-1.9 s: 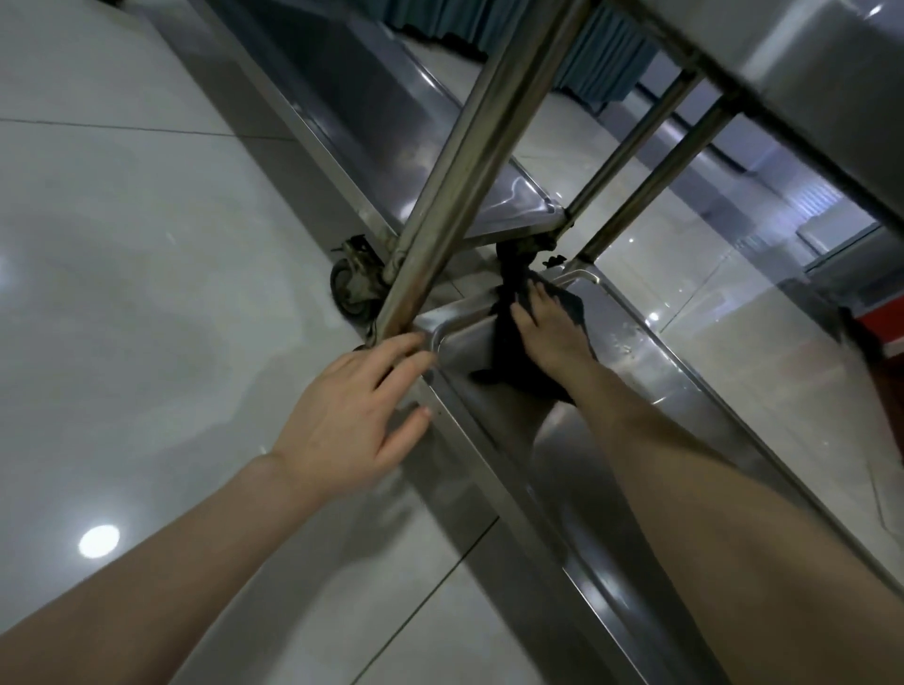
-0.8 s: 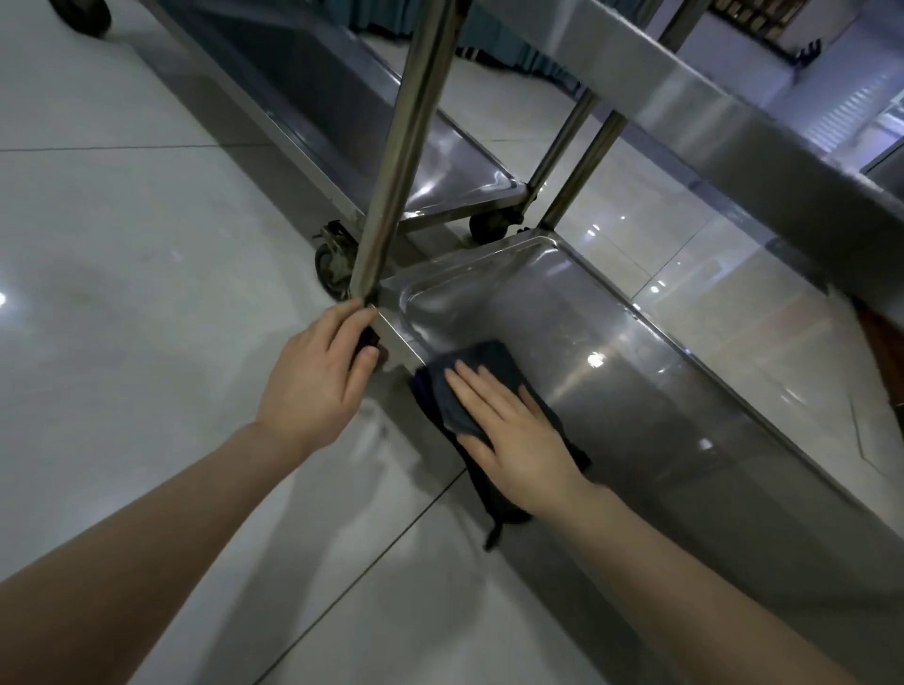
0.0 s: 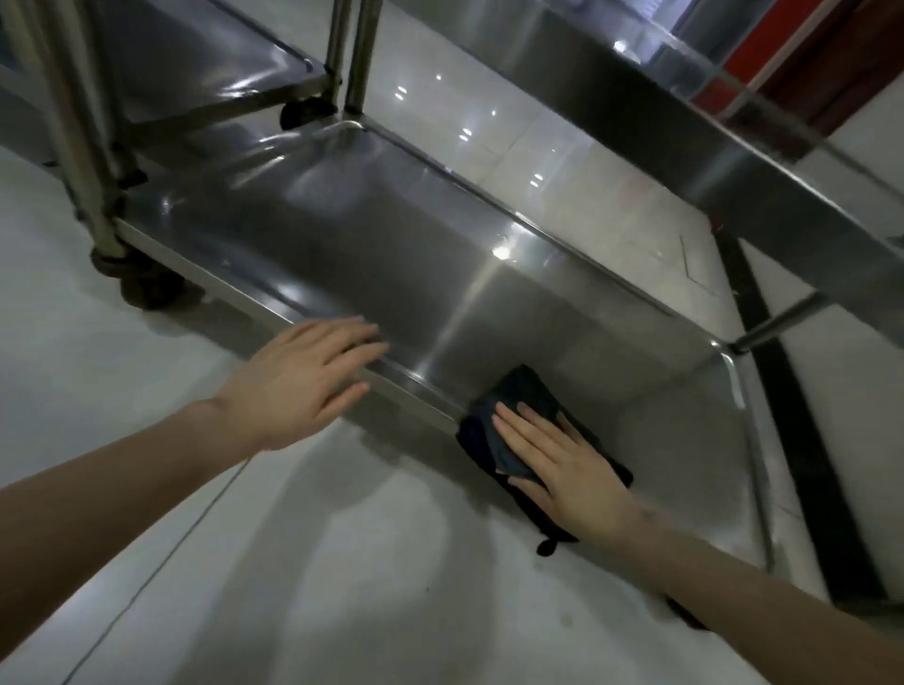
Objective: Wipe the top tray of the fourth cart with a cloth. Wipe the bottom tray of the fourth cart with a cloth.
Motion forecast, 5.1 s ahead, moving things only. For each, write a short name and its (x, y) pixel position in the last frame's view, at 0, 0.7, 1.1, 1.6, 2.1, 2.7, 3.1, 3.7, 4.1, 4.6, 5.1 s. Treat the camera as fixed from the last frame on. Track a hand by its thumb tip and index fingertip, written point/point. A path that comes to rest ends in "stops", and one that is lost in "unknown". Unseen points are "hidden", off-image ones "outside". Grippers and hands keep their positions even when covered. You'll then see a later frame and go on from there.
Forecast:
dark cleaning cloth: (537, 452) (784, 616) hidden hidden hidden outside outside outside outside outside outside
left hand: (368, 382)/(372, 350) (647, 395)/(632, 328) unknown
right hand: (506, 478)/(499, 418) outside/(705, 508) unknown

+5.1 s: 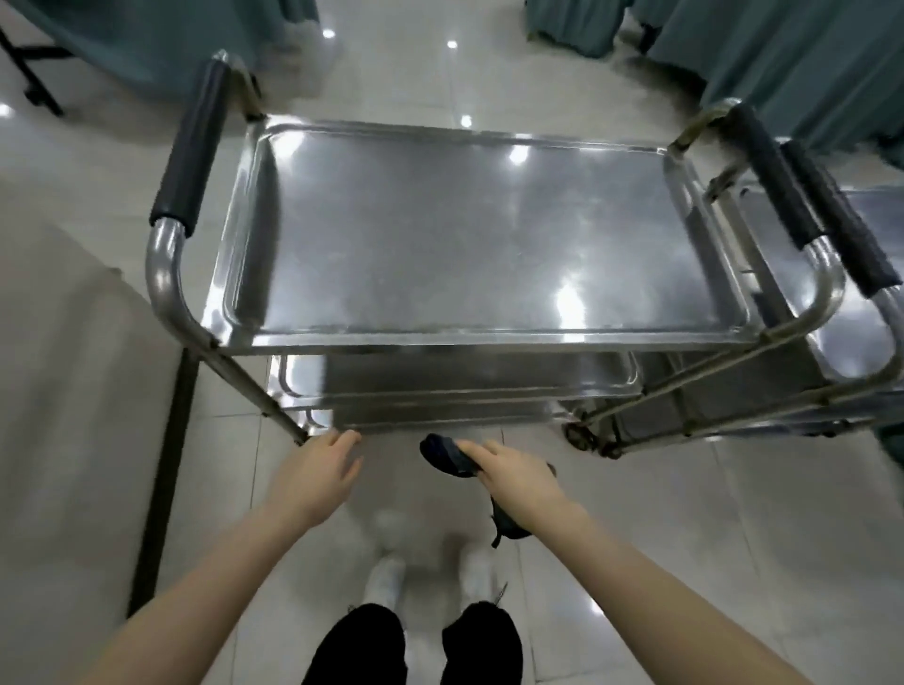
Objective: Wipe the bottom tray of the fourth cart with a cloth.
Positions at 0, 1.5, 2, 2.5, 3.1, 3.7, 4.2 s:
dark cleaning cloth: (480, 477) (402, 383) (380, 396) (365, 423) (342, 420) (353, 422) (391, 424)
left hand: (361, 452)/(359, 434) (353, 441)/(350, 431) (332, 446)/(331, 434) (328, 448)/(328, 436) (326, 450)/(327, 437) (326, 451)/(326, 439) (354, 427)/(349, 416)
right hand: (491, 473)/(458, 435) (387, 385)/(389, 365) (369, 397)/(363, 379) (359, 427)/(346, 411) (336, 425)/(321, 411) (346, 429)/(332, 415) (381, 428)/(371, 411)

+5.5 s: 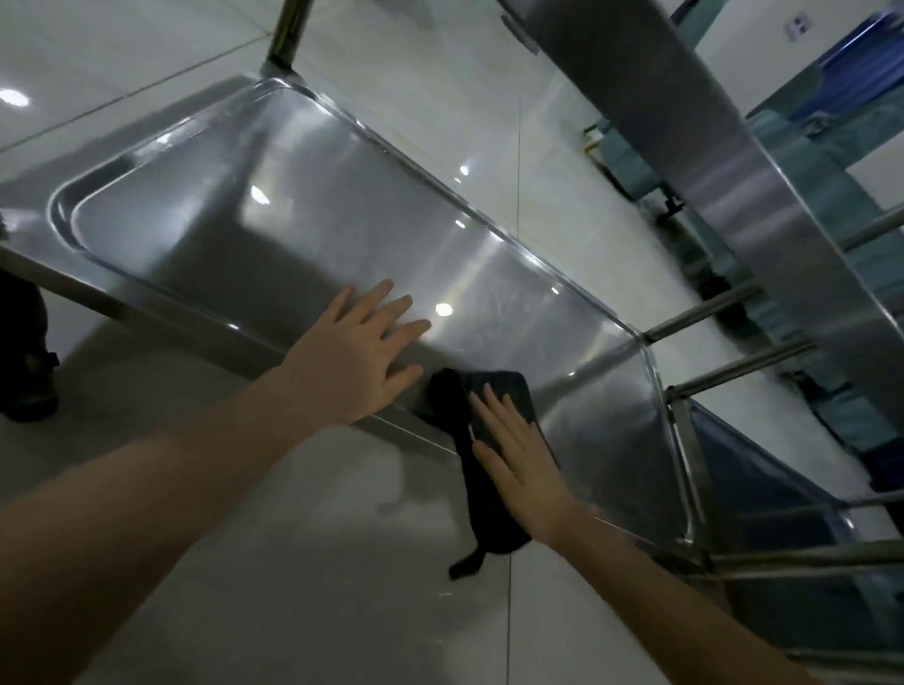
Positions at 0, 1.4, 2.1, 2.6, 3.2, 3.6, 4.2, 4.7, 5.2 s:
dark cleaning cloth: (493, 452) (590, 488) (628, 524) (629, 436) (658, 445) (667, 471) (667, 486) (577, 446) (607, 517)
left hand: (417, 368)/(417, 330) (534, 430)/(523, 380) (590, 484)/(570, 437) (591, 494)/(570, 455) (581, 482)/(563, 456) (590, 488)/(571, 460) (545, 452)/(522, 417) (529, 415)/(534, 390) (532, 436)/(528, 407)
right hand: (476, 437)/(474, 390) (565, 481)/(562, 432) (616, 511)/(613, 470) (620, 420)/(625, 399) (660, 428)/(674, 419) (657, 445)/(673, 435) (654, 466)/(668, 450) (564, 433)/(570, 396) (591, 520)/(596, 484)

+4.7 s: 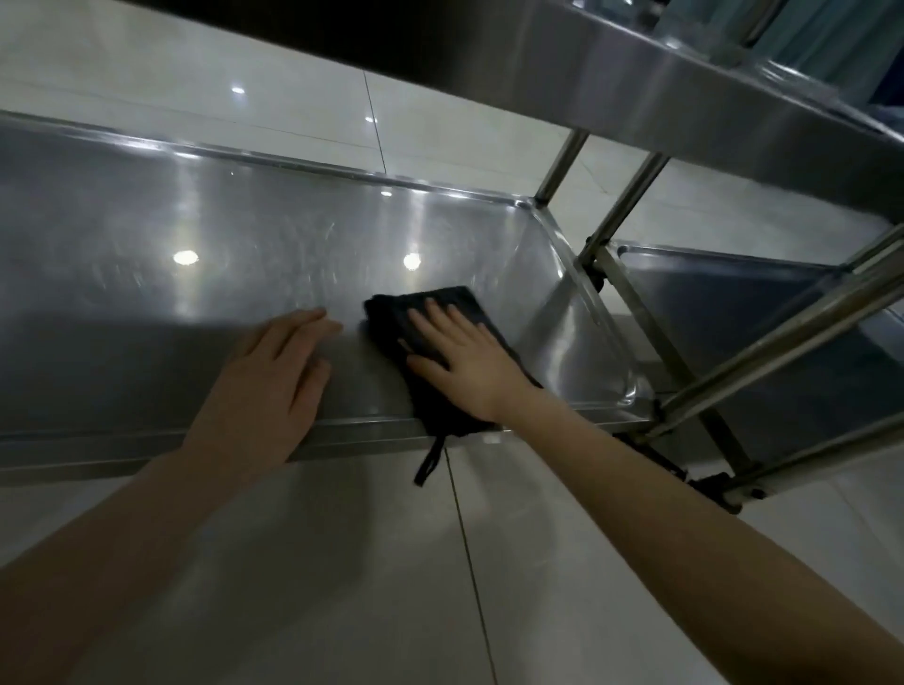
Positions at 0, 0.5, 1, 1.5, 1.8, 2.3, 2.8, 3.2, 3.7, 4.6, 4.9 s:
dark cleaning cloth: (445, 359) (495, 422) (555, 431) (469, 407) (403, 339) (449, 289) (281, 317) (256, 288) (425, 371) (123, 427) (14, 438)
left hand: (319, 359)/(333, 326) (337, 381)/(340, 347) (332, 388)/(336, 357) (152, 399)/(156, 360) (141, 391)/(152, 356) (76, 378)/(86, 357) (56, 367)/(61, 324) (27, 359)/(32, 308) (19, 395)/(41, 348) outside outside
right hand: (416, 353)/(417, 306) (471, 436)/(477, 390) (537, 430)/(543, 392) (439, 402)/(445, 359) (360, 317)/(380, 280) (411, 270)/(437, 250) (236, 310)/(232, 267) (190, 279)/(210, 239) (389, 364)/(395, 317) (68, 483)/(37, 404) outside

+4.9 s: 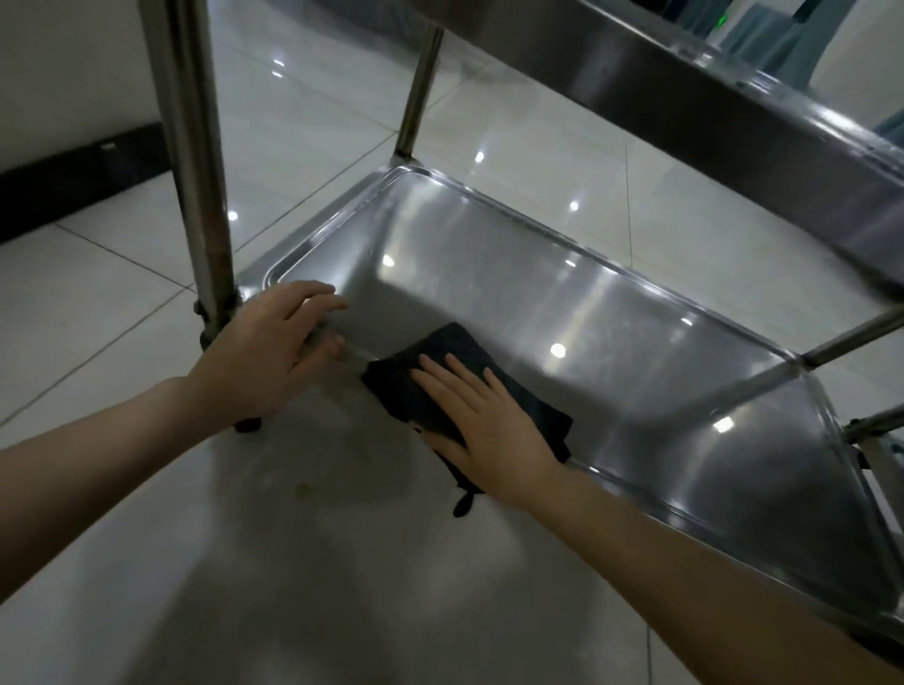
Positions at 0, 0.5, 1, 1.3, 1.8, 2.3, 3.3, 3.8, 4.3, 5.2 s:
dark cleaning cloth: (463, 404) (361, 344) (513, 342) (379, 248) (396, 251) (481, 405) (559, 345) (733, 524) (585, 462) hidden
left hand: (340, 338)/(339, 306) (298, 322)/(303, 287) (313, 322)/(312, 288) (310, 312)/(303, 267) (307, 318)/(301, 272) (315, 324)/(309, 282) (412, 335)/(407, 294) (464, 386)/(458, 347) (507, 454)/(500, 410) unknown
right hand: (423, 431)/(419, 372) (304, 349)/(304, 305) (478, 323)/(482, 290) (338, 230)/(347, 201) (356, 230)/(365, 203) (454, 432)/(435, 379) (520, 321)/(537, 298) (685, 511)/(690, 459) (550, 475)/(534, 425) unknown

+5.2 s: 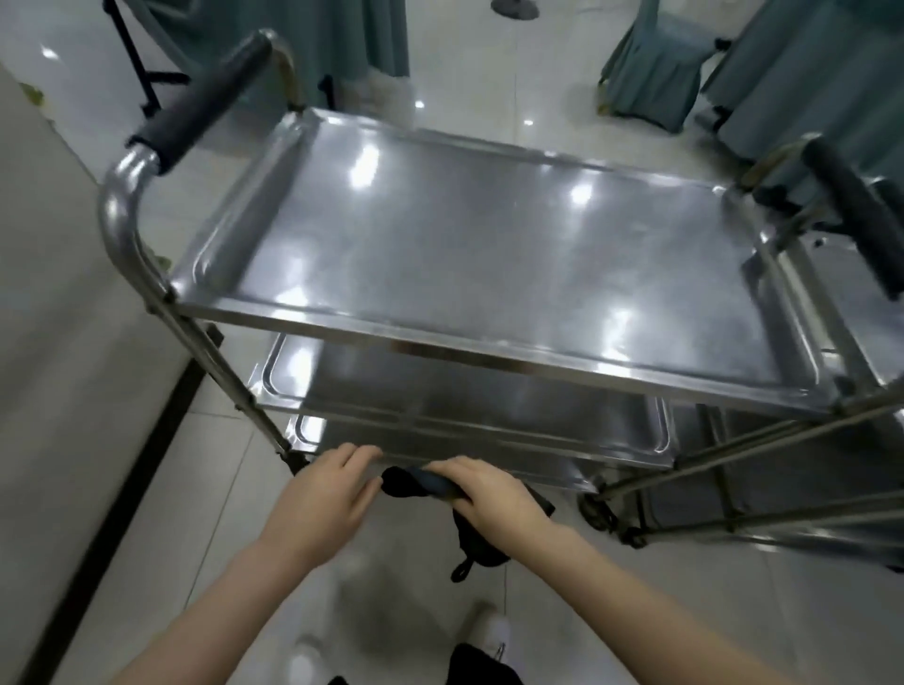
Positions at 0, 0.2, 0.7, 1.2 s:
dark cleaning cloth: (469, 508) (493, 475) (616, 290) (558, 262)
left hand: (376, 482)/(378, 458) (391, 442)/(396, 412) (476, 281)/(483, 246) (514, 250)/(509, 231)
right hand: (443, 490)/(422, 463) (482, 455)/(451, 419) (580, 260)/(556, 233) (548, 276)/(538, 240)

